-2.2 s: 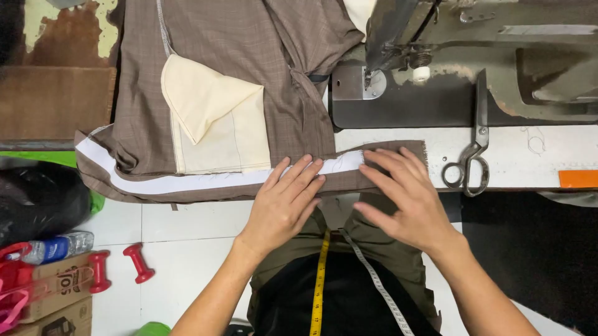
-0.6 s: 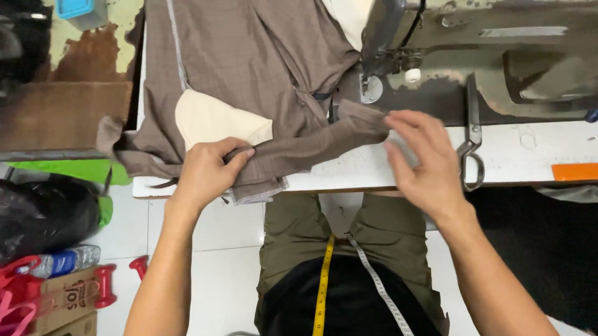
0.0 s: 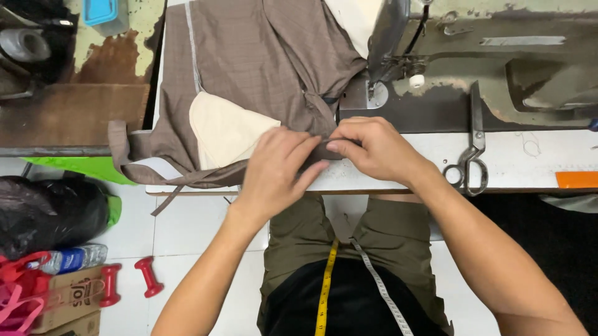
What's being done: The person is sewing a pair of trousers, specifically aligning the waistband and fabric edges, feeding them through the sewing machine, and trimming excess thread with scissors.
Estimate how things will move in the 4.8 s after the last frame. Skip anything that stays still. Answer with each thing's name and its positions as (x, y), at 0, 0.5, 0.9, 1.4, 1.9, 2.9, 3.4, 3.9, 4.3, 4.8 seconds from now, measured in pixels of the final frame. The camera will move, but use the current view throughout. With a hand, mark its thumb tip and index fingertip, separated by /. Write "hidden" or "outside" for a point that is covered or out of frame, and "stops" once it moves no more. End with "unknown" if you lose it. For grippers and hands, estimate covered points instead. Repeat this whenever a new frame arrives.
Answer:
brown trousers: (257, 103) (265, 85) (261, 85) (264, 86) (260, 88) (321, 243) (332, 206) (374, 181) (372, 177) (341, 174)
left hand: (323, 162)/(321, 138) (309, 117)/(312, 117) (289, 106)/(299, 114) (304, 128)/(303, 133) (304, 137)/(305, 138) (246, 183)/(246, 190) (377, 148)/(370, 139) (368, 145)/(354, 148) (366, 150)/(351, 149) (380, 137)/(364, 138)
right hand: (328, 142)/(333, 152) (338, 149)/(340, 132) (320, 135)/(328, 137) (323, 137)/(325, 141) (322, 136)/(322, 124) (411, 148)/(427, 152) (397, 136)/(405, 127) (526, 163)/(519, 151) outside (472, 148)/(468, 150)

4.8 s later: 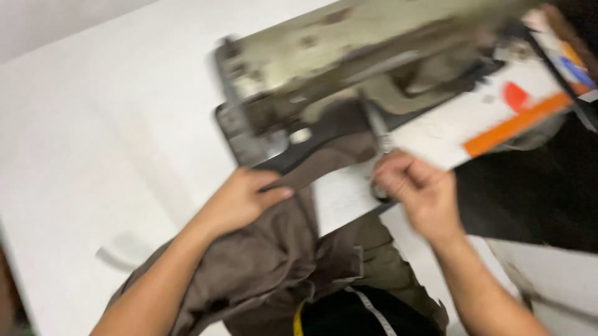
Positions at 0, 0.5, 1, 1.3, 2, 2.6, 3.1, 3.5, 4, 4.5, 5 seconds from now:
brown trousers: (266, 252) (246, 267) (244, 273) (249, 275) (252, 274) (245, 277) stops
left hand: (289, 191)/(274, 198) (283, 186)/(284, 198) (284, 184)/(286, 194) (295, 203)/(292, 199) (291, 203)/(291, 207) (287, 200)/(295, 187) (285, 196)/(295, 192) (285, 197)/(295, 193) (289, 193)/(294, 192) stops
right hand: (377, 173)/(375, 174) (292, 191)/(291, 194) (289, 194)/(290, 195) (298, 192)/(299, 194) (307, 193)/(302, 192) (302, 192)/(297, 190) (302, 196)/(298, 192) (299, 196)/(296, 192) (297, 196)/(295, 193) (294, 196)/(293, 193) (288, 194)/(287, 193)

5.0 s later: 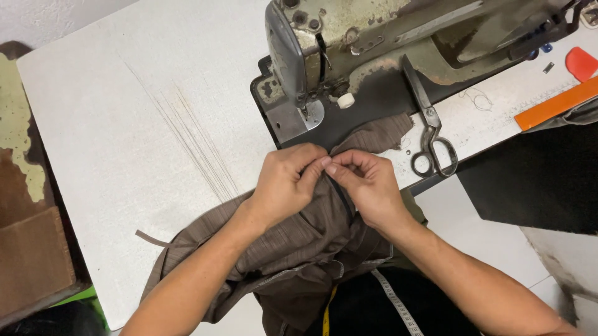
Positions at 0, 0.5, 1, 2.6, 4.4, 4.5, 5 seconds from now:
brown trousers: (285, 243) (289, 244) (286, 250) (281, 247) (141, 165) (168, 173) (176, 178)
small silver trouser hook: hidden (325, 166) (326, 172) (325, 178) hidden hidden hidden
left hand: (331, 158)/(334, 162) (326, 153)/(329, 154) (329, 160)/(333, 163) (318, 164)/(323, 171) (252, 237)/(253, 233) (267, 244)/(264, 232) (271, 247)/(265, 224)
right hand: (326, 164)/(326, 163) (351, 168)/(354, 157) (343, 175)/(344, 185) (323, 181)/(322, 171) (337, 150)/(307, 115) (326, 213)/(309, 198) (295, 246)/(275, 223)

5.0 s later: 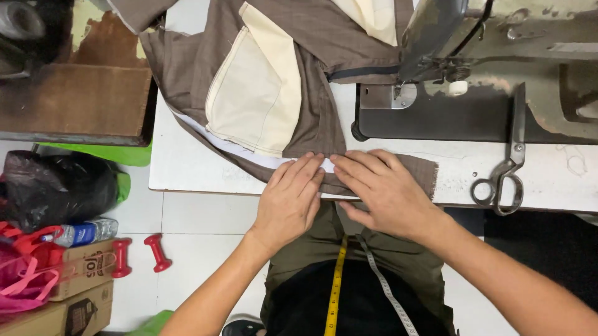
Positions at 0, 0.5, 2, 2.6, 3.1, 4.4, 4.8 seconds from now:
brown trousers: (276, 89) (321, 78) (263, 95) stops
large metal scissors: (515, 159) (515, 159) (515, 159) (515, 159) (515, 159) (367, 137) (352, 136)
small metal backing plate: outside outside (327, 162) (326, 161) stops
left hand: (320, 189)/(325, 168) (326, 192)/(325, 169) (318, 186)/(321, 175) (319, 186)/(321, 174) (321, 175)/(320, 165) stops
right hand: (339, 200)/(335, 171) (491, 196)/(494, 171) (327, 158)/(326, 155) (327, 159)/(324, 154) (382, 158)/(370, 140) (364, 150)/(387, 165) (348, 154)/(369, 164)

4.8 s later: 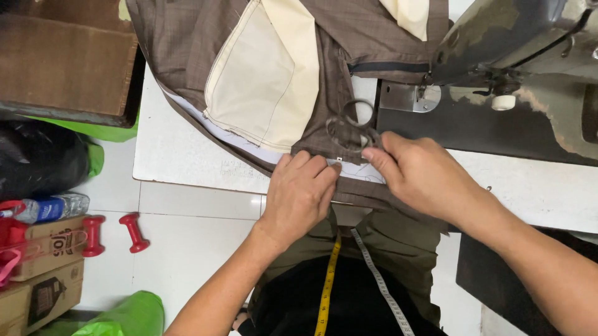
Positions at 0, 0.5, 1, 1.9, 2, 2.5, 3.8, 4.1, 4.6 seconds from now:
brown trousers: (280, 84) (279, 86) (278, 91) (278, 86) (280, 86) (275, 85) (315, 49) (341, 37) (333, 33)
large metal scissors: (372, 142) (362, 153) (395, 151) (367, 173) (367, 172) (362, 169) (543, 153) (551, 156) (559, 154)
left hand: (334, 177)/(336, 175) (335, 178)/(332, 181) (325, 161)/(323, 175) (340, 157)/(336, 144) (337, 151)/(337, 141) (340, 135)/(338, 143) (400, 123)/(407, 83) (430, 110)/(425, 70) (427, 131)/(429, 66)
right hand: (366, 162)/(386, 173) (366, 169)/(378, 168) (397, 172)/(413, 176) (365, 182)/(374, 183) (364, 181)/(374, 184) (361, 174)/(377, 178) (561, 158)/(564, 124) (574, 167)/(580, 118) (434, 107)/(433, 101)

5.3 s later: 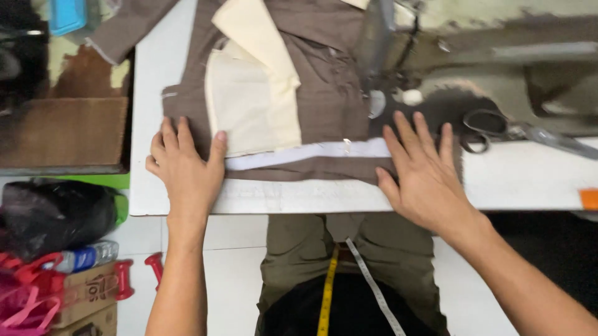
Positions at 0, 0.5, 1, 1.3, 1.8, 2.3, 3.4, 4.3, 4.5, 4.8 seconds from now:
brown trousers: (271, 89) (253, 76) (261, 85) (260, 84) (257, 84) (255, 86) (259, 81) (253, 81) (250, 85) (248, 88)
left hand: (223, 137)/(184, 120) (117, 75)/(111, 80) (359, 138)/(358, 106) (359, 152)/(354, 111) (354, 154)/(348, 142) (356, 160)/(350, 137) (260, 149)/(268, 126) (323, 151)/(336, 134) (312, 152)/(323, 139) (311, 149)/(322, 138)
right hand: (379, 173)/(385, 133) (309, 182)/(306, 132) (355, 196)/(354, 151) (383, 161)/(381, 133) (382, 151)/(382, 131) (377, 143)/(381, 125) (361, 144)/(360, 138) (365, 143)/(364, 142) (364, 143)/(364, 144) (362, 138)/(365, 140)

